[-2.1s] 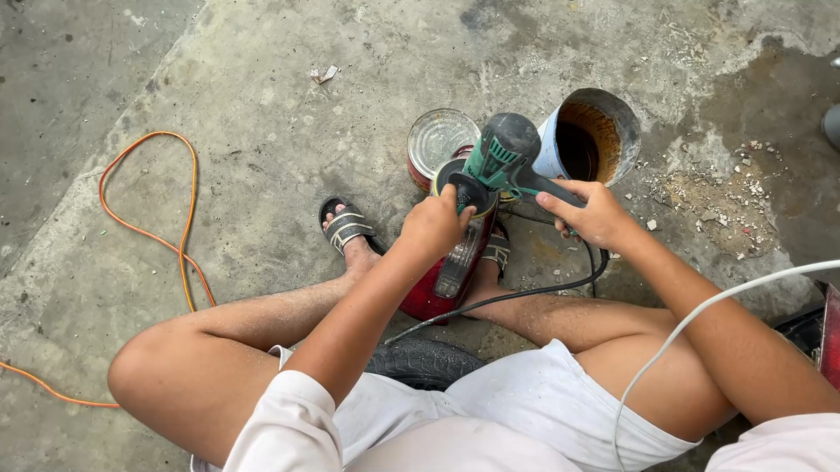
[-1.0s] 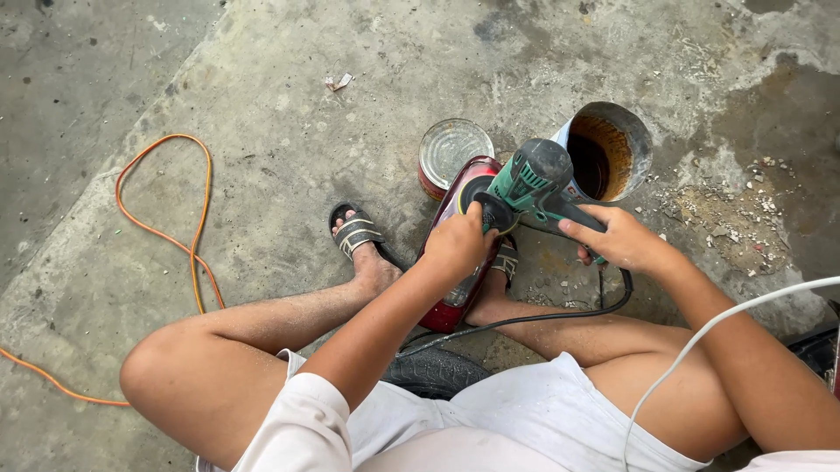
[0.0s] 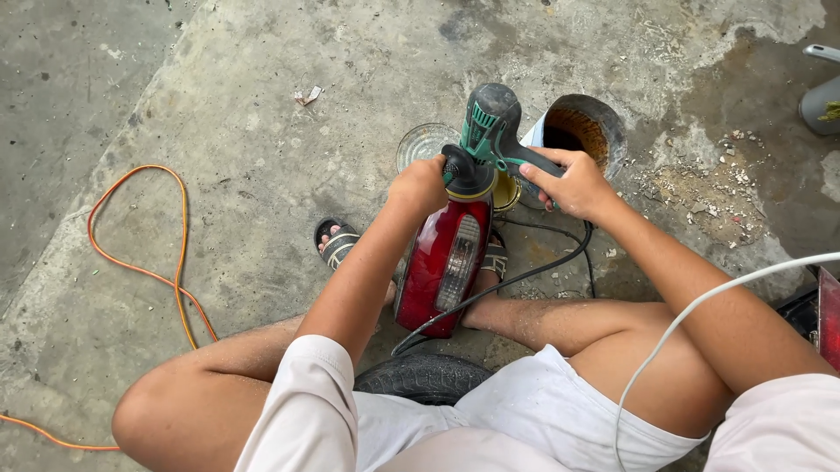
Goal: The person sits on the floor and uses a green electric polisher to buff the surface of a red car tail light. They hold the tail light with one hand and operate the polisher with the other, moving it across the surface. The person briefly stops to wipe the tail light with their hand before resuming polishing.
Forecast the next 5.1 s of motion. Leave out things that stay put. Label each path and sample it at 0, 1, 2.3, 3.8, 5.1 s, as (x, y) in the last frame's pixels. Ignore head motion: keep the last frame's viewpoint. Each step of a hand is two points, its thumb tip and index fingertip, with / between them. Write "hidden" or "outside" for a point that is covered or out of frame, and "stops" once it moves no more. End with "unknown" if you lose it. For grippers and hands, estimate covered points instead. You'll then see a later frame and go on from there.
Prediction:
green electric polisher: (488, 138) (452, 146) (412, 261) (440, 251) (430, 306)
left hand: (443, 193)/(441, 164) (423, 210)/(416, 181) (401, 310)/(384, 284) (428, 307)/(405, 274) (433, 341)/(403, 316)
right hand: (526, 169)/(528, 151) (494, 174)/(495, 151) (459, 287)/(447, 251) (493, 277)/(486, 242) (481, 330)/(466, 298)

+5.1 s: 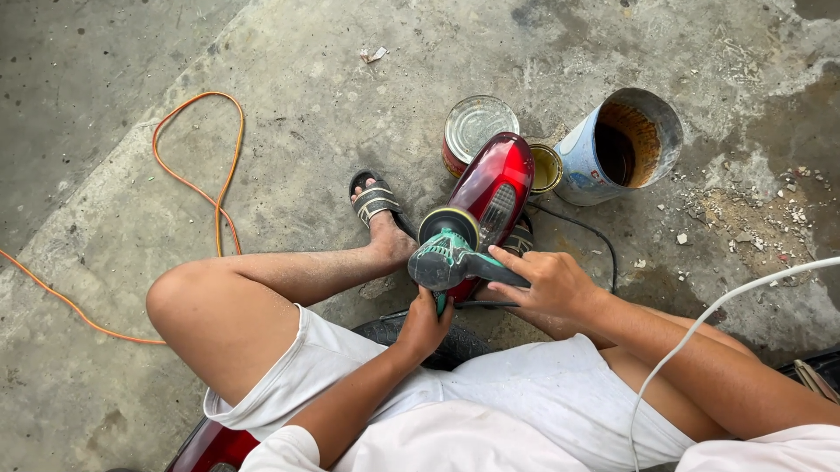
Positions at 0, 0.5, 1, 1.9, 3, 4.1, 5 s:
green electric polisher: (451, 260) (476, 219) (517, 174) (495, 262) (487, 282) (547, 197) (558, 124)
left hand: (446, 299)/(422, 270) (465, 267)/(452, 243) (497, 220)/(478, 208) (487, 302)/(464, 281) (484, 320)/(470, 295) (525, 244)/(507, 225) (529, 172)/(508, 160)
right hand: (498, 286)/(490, 251) (526, 245)/(521, 213) (562, 206)/(564, 178) (547, 287)/(543, 256) (536, 302)/(529, 269) (598, 228)/(599, 204) (599, 155)/(603, 146)

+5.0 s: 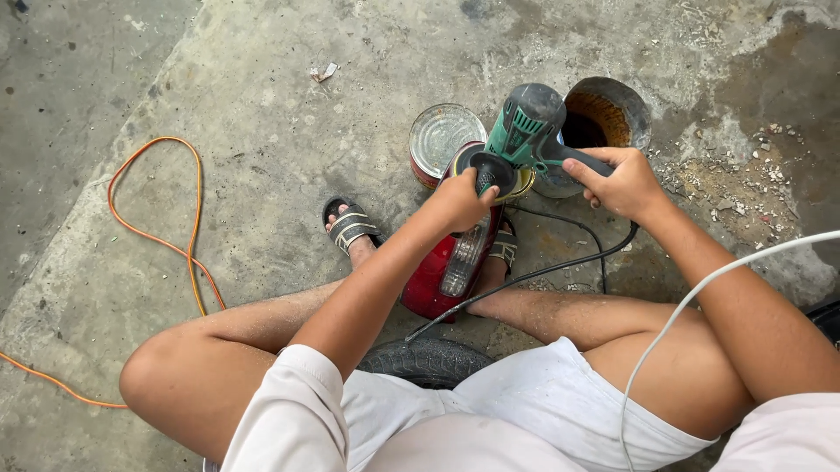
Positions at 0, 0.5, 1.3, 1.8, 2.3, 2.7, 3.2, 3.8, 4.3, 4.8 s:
green electric polisher: (521, 138) (515, 113) (476, 119) (455, 140) (435, 169) (423, 195) (409, 240) (402, 277) (403, 296) (411, 283)
left hand: (498, 193)/(476, 179) (487, 161)/(467, 150) (454, 170)/(437, 160) (439, 189)/(425, 180) (423, 219)/(412, 212) (422, 242)/(413, 240) (410, 279)/(402, 266) (414, 316)/(388, 291) (431, 343)/(418, 322) (430, 331)/(419, 305)
right hand: (567, 165)/(570, 153) (556, 139)/(562, 135) (516, 144)/(521, 137) (498, 158)/(503, 145) (476, 188)/(482, 168) (463, 213)/(470, 190) (450, 253)/(455, 222) (442, 302)/(442, 269) (443, 324)/(443, 282) (451, 311)/(453, 269)

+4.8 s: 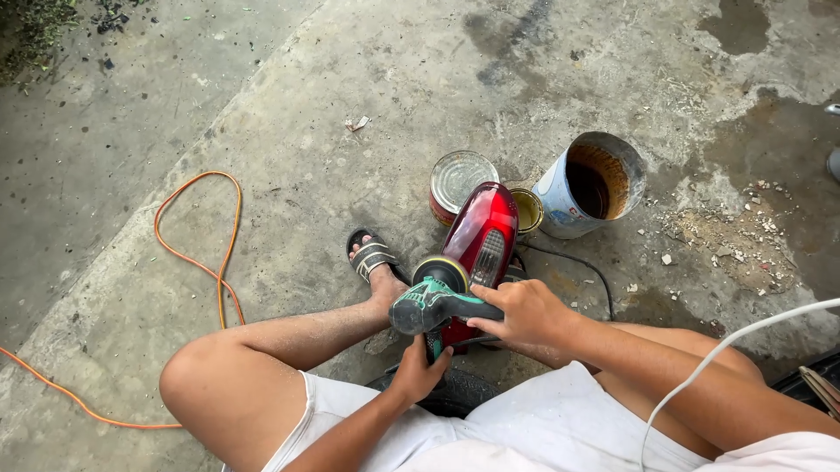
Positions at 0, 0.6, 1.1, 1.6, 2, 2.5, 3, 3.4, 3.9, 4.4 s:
green electric polisher: (433, 300) (464, 252) (452, 265) (432, 309) (433, 308) (443, 283) (459, 242) (477, 209) (471, 236) (423, 277)
left hand: (449, 348)/(438, 325) (458, 298)/(445, 275) (454, 314)/(440, 286) (454, 356)/(448, 338) (456, 350)/(444, 331) (455, 327)/(450, 316) (456, 274)/(454, 280) (465, 252)/(458, 255) (459, 292)/(444, 259) (431, 334)/(418, 301)
right hand: (471, 324)/(473, 287) (508, 262)/(508, 244) (496, 279)/(498, 257) (472, 328)/(475, 294) (472, 326)/(475, 292) (490, 296)/(491, 272) (508, 254)/(511, 238) (522, 223)/(528, 214) (517, 260)/(531, 200) (573, 156)/(605, 96)

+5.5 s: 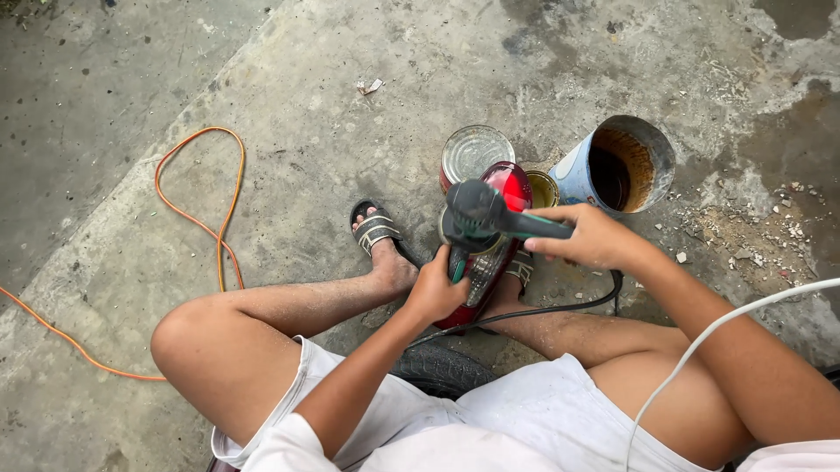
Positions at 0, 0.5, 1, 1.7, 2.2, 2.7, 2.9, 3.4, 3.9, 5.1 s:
green electric polisher: (480, 218) (485, 210) (451, 261) (437, 311) (445, 291) (480, 209) (470, 197) (428, 245) (415, 295) (452, 285)
left hand: (464, 278)/(460, 249) (466, 274)/(460, 249) (450, 309)/(440, 280) (458, 347)/(442, 320) (458, 331)/(450, 318) (463, 271)/(452, 251) (454, 259)/(446, 242) (433, 291)/(425, 278) (440, 335)/(433, 339) (454, 329)/(446, 301)
right hand: (531, 244)/(527, 214) (533, 239)/(527, 205) (503, 290)/(498, 254) (485, 343)/(472, 306) (499, 318)/(490, 282) (526, 244)/(531, 220) (515, 229)/(521, 206) (469, 268)/(472, 238) (457, 321)/(452, 287) (505, 318)/(504, 282)

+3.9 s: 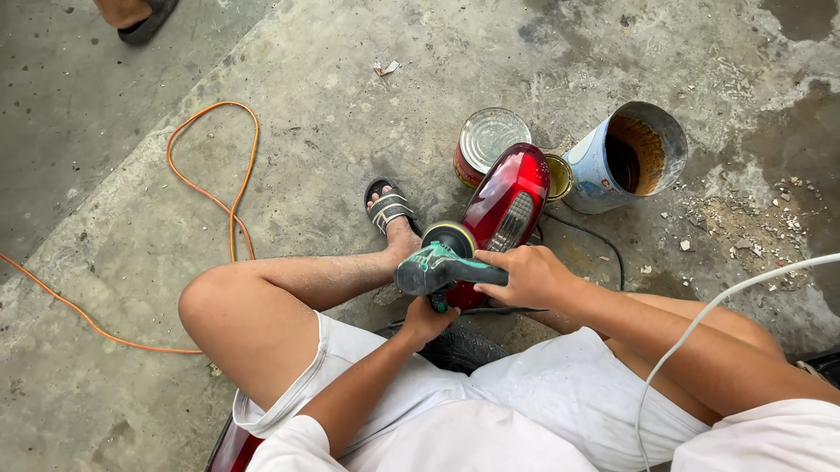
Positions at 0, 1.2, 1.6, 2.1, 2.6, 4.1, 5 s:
green electric polisher: (437, 264) (475, 254) (503, 202) (512, 170) (492, 190) (557, 108) (553, 109)
left hand: (457, 306)/(450, 310) (473, 299)/(465, 273) (487, 248)/(483, 241) (506, 222)/(481, 210) (480, 239)/(463, 230) (513, 137)/(496, 137) (513, 139)/(496, 139)
right hand: (482, 286)/(476, 255) (531, 283)/(529, 250) (560, 232)/(559, 211) (568, 195)/(569, 179) (552, 213)/(546, 195) (605, 130)/(609, 129) (600, 132)/(602, 135)

